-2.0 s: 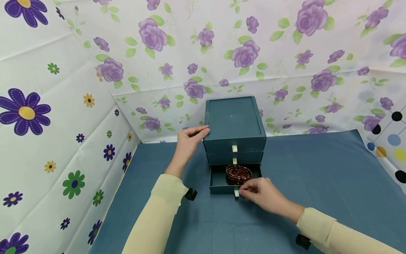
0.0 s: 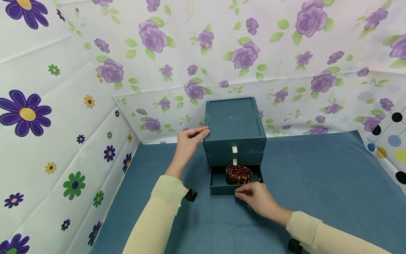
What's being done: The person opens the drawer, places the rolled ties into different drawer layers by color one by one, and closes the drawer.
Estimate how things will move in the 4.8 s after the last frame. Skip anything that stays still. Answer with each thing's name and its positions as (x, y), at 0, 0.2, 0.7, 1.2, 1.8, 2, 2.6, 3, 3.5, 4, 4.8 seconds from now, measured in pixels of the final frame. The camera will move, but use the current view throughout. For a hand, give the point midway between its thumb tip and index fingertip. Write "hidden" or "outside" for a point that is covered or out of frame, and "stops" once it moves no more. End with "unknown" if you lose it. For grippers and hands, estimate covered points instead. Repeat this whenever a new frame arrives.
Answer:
teal plastic drawer with white handle: (232, 189) (232, 189) (232, 187) (232, 184) (231, 182) (231, 181) (231, 179) (231, 177) (231, 175) (231, 173) (231, 171)
right hand: (232, 191) (232, 191) (232, 188) (232, 186) (232, 183) (231, 182) (231, 180) (231, 179) (231, 176) (231, 175) (230, 172)

